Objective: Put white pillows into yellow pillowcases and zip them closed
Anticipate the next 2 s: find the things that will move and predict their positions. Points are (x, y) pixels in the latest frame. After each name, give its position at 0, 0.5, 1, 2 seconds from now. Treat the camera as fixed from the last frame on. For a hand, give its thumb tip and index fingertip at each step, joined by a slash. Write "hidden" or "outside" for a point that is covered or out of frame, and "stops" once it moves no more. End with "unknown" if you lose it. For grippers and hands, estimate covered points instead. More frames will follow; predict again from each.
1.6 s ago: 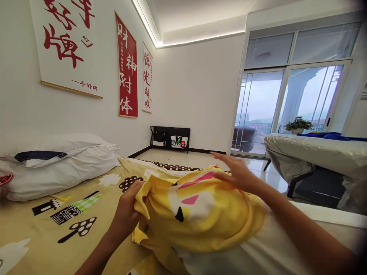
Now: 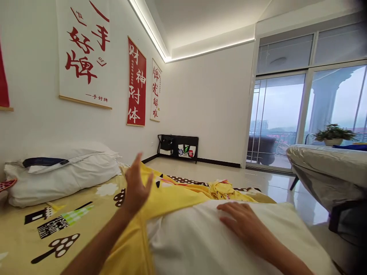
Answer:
yellow cartoon pillowcase: (140, 218) (135, 236) (137, 242) (116, 266)
white pillow: (229, 241) (239, 257) (237, 257) outside
left hand: (152, 174)/(144, 156) (175, 235)/(180, 225) outside outside
right hand: (218, 220)/(214, 214) outside/(202, 274) outside/(198, 257) outside

